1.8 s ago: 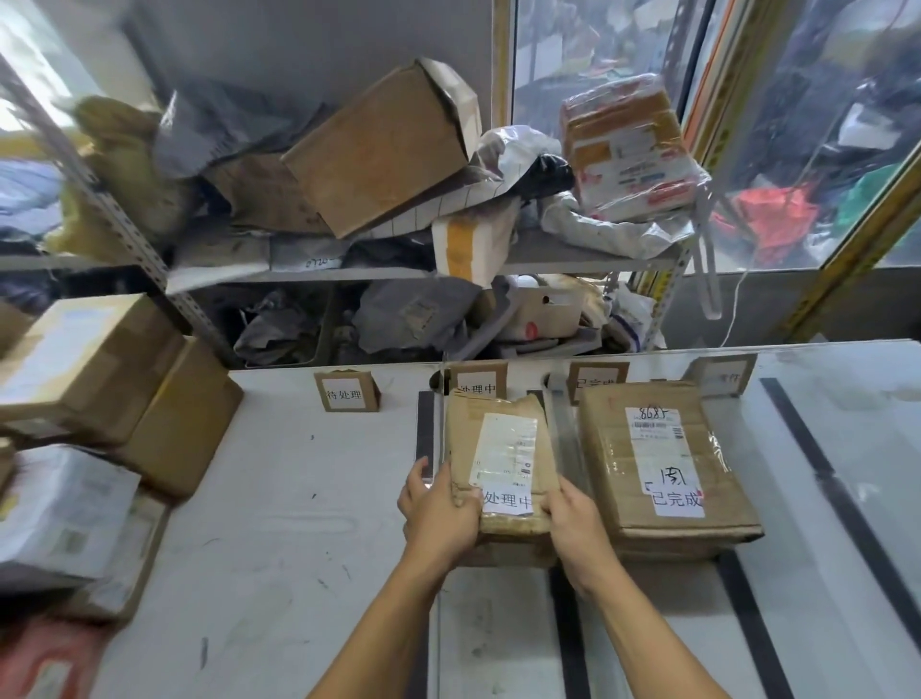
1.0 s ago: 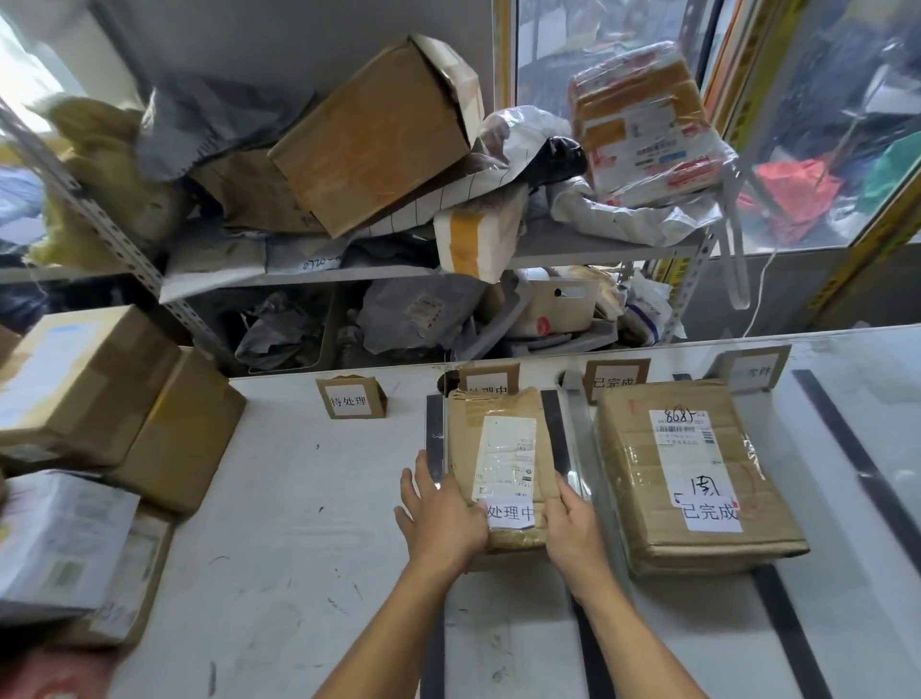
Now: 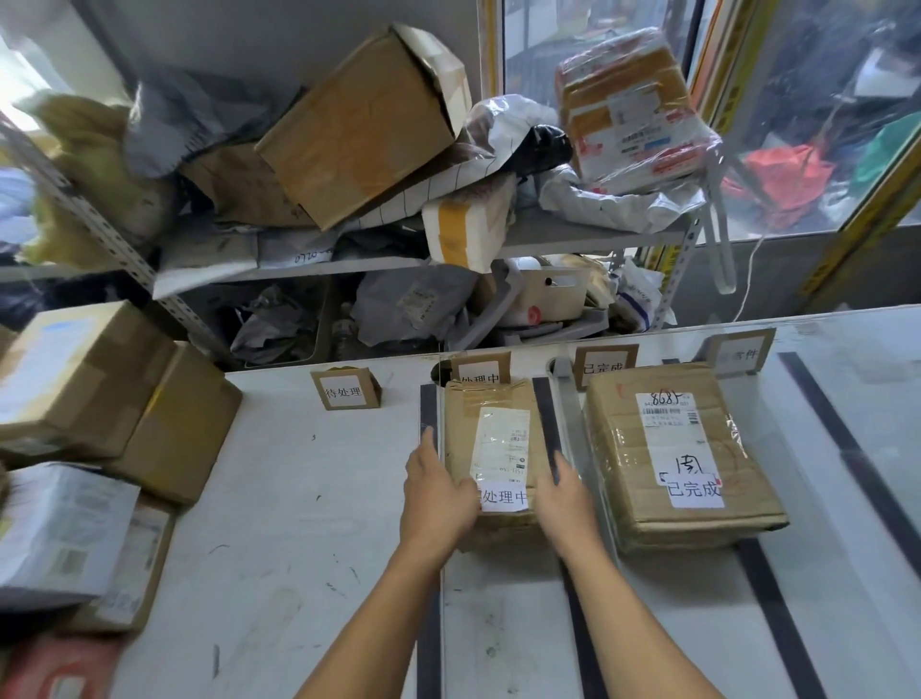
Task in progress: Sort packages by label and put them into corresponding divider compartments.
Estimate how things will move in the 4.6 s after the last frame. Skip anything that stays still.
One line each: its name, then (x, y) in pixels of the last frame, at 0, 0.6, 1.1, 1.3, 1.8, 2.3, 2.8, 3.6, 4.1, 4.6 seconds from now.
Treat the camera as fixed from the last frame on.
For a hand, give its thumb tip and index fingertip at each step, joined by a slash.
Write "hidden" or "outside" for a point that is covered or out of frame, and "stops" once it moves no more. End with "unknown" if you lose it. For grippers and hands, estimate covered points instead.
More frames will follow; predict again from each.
larger creased brown box with clear tape: hidden outside outside outside outside (89, 497) (219, 477) (240, 532) (274, 543) (277, 543)
left hand: (465, 476)/(424, 423) (217, 446)/(200, 414) outside outside outside outside (81, 547)/(69, 477) (235, 597)/(216, 512) (218, 581)/(214, 528) (224, 562)/(197, 532)
right hand: (538, 458)/(534, 450) (266, 417)/(272, 370) outside outside outside (104, 519)/(94, 517) (212, 516)/(253, 452) (225, 535)/(280, 480) (275, 539)/(270, 498) (300, 542)/(296, 536)

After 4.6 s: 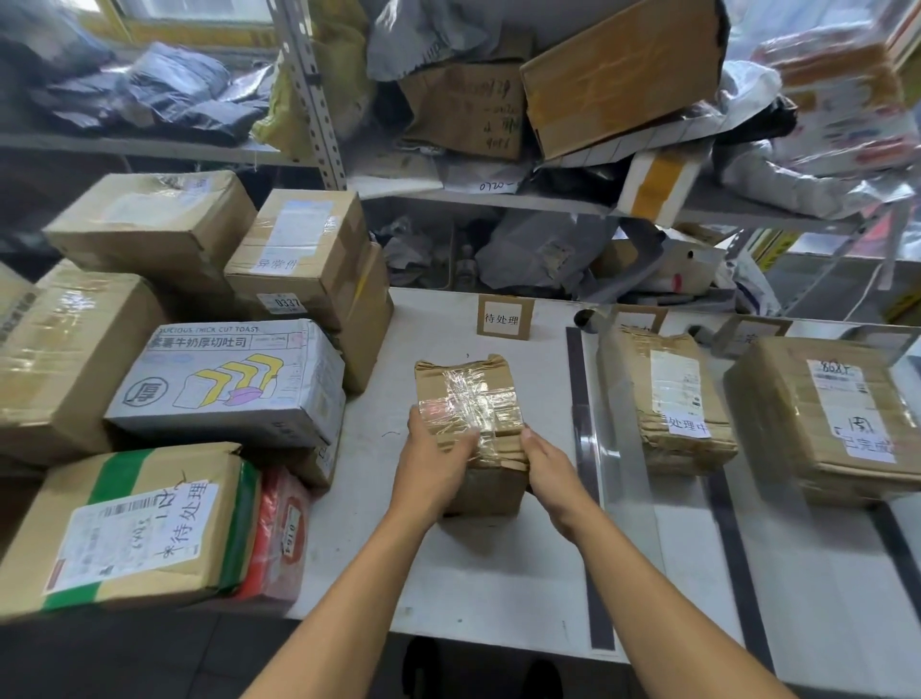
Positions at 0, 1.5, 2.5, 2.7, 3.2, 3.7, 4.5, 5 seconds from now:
larger creased brown box with clear tape: (472, 432) (502, 414) (725, 411) (801, 490) (767, 562) (720, 539) (708, 538) (712, 538)
left hand: (472, 429)/(427, 404) (451, 399)/(467, 384) (648, 405)/(658, 378) (742, 489)/(745, 456) (734, 568)/(741, 547) (680, 543)/(661, 521) (677, 548)/(652, 513) (684, 549)/(661, 517)
right hand: (521, 428)/(500, 426) (545, 426)/(535, 415) (817, 454)/(789, 427) outside/(887, 504) (868, 599)/(845, 590) (801, 576)/(792, 575) (776, 568)/(787, 546) (799, 565)/(792, 523)

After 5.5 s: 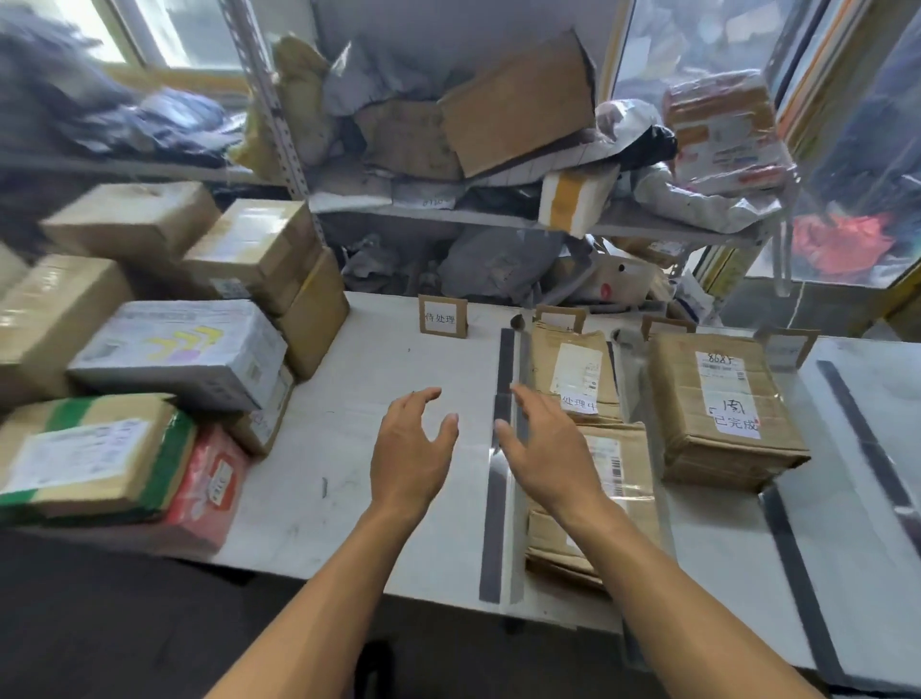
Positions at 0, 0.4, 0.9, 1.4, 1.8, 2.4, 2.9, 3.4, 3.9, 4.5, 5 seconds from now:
small white box with toast print: (184, 353) (184, 353) (211, 362) (267, 367) (371, 370) (397, 359) (383, 357) (397, 326) (479, 327) (606, 342) (831, 361)
left hand: (453, 411)/(437, 385) (248, 344)/(239, 326) (161, 349)/(160, 335) (171, 344)/(174, 331) (283, 347)/(279, 323) (348, 339)/(293, 326) (340, 326)/(342, 326) (353, 298)/(354, 295) (445, 289)/(437, 282) (583, 294)/(564, 271) (852, 328)/(816, 292)
right hand: (495, 418)/(510, 379) (278, 356)/(302, 318) (220, 342)/(259, 346) (288, 357)/(313, 356) (393, 371)/(409, 374) (427, 359)/(411, 388) (409, 366)/(381, 405) (406, 340)/(438, 318) (492, 360)/(488, 356) (629, 384)/(616, 376) outside

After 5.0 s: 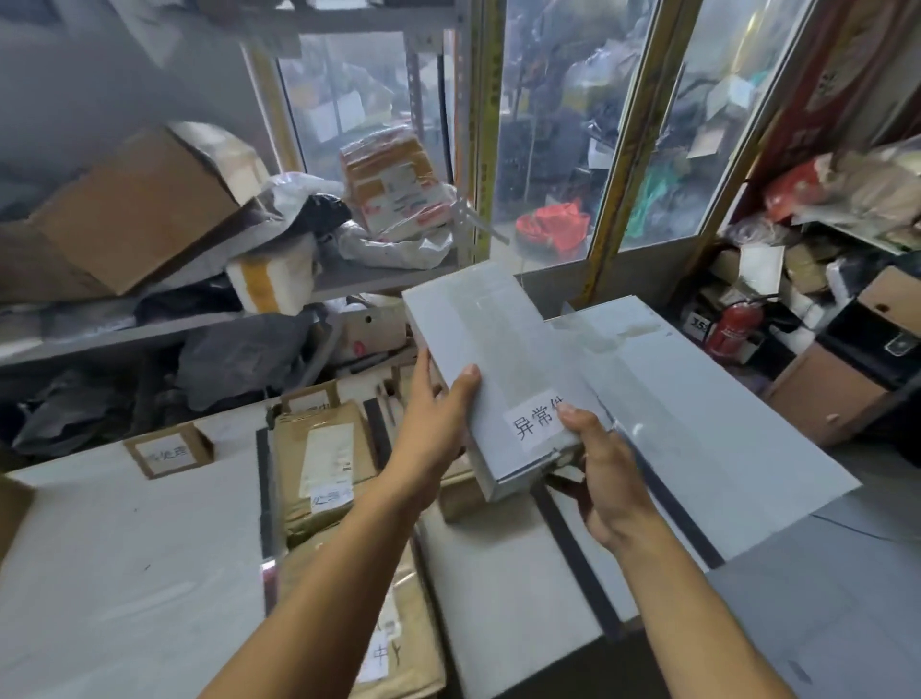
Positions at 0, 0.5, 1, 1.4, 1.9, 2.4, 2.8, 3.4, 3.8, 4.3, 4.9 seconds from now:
small white box with toast print: (504, 375) (585, 360) (553, 396) (544, 400) (550, 395) (570, 376) stops
brown box with green tape: outside outside outside outside outside outside outside outside outside outside (47, 632)
left hand: (469, 367)/(444, 337) (537, 341)/(527, 331) (538, 349)/(536, 339) (527, 359)/(524, 348) (517, 363)/(508, 352) (417, 366)/(408, 342) outside outside outside outside outside
right hand: (556, 415)/(536, 417) (642, 362)/(627, 371) (602, 391)/(597, 399) (590, 400)/(582, 408) (600, 392)/(607, 391) (467, 346)/(479, 309) (10, 491)/(43, 417) outside outside outside (62, 615)/(61, 624)

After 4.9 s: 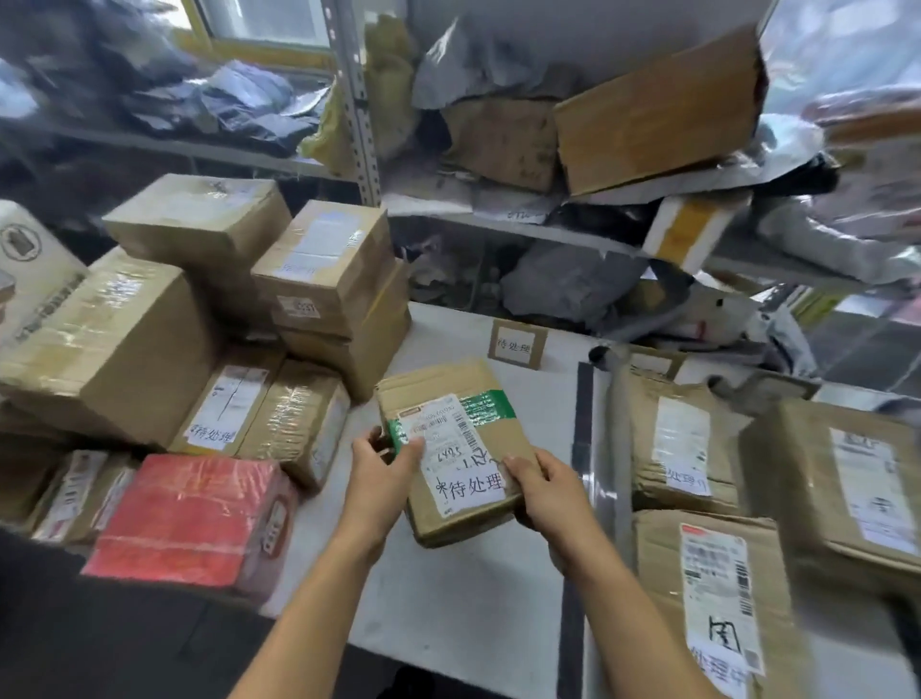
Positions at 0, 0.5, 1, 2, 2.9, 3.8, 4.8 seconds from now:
brown box with green tape: (456, 450) (532, 415) (526, 418) (524, 409) stops
brown box with blue-white label: (324, 267) (324, 267) (324, 267) (324, 267) (375, 261) (819, 440) outside
left hand: (415, 436)/(388, 424) (495, 410)/(483, 393) (496, 414)/(483, 393) (295, 277)/(299, 264) (330, 275)/(323, 265) (784, 480)/(739, 439) outside
right hand: (506, 457)/(496, 461) (559, 433)/(569, 429) (548, 442)/(559, 440) (357, 280)/(381, 282) (395, 296)/(425, 276) (874, 518)/(867, 470) outside

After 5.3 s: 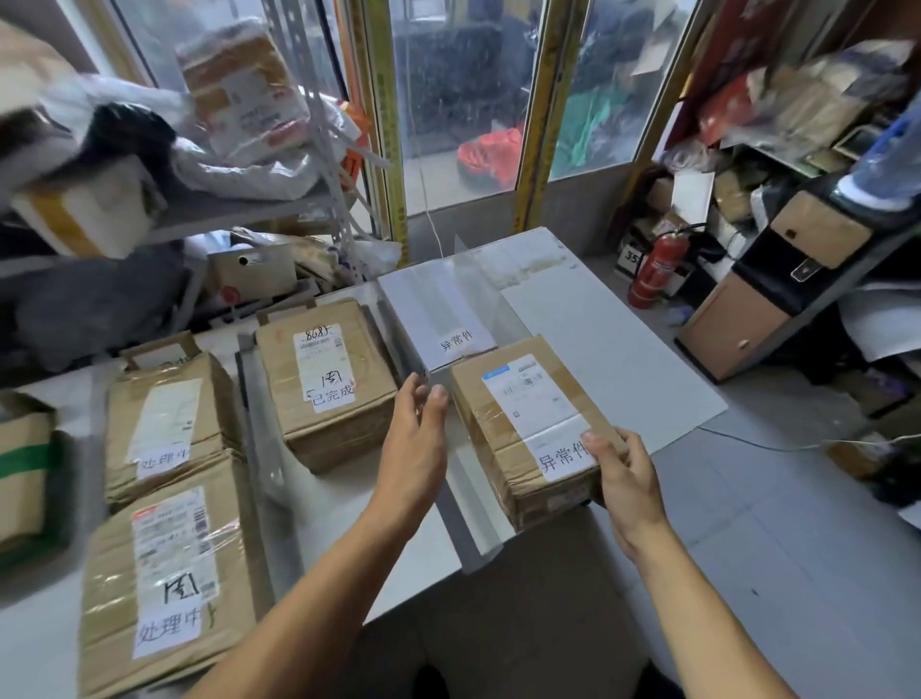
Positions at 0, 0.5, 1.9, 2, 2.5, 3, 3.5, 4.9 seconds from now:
brown box with blue-white label: (532, 428) (507, 439) (303, 498) (303, 498) hidden hidden hidden hidden
left hand: (438, 383)/(414, 364) (440, 387)/(425, 372) outside outside outside outside outside outside
right hand: (585, 436)/(592, 430) (546, 453)/(553, 448) (31, 453)/(48, 384) outside outside outside outside outside

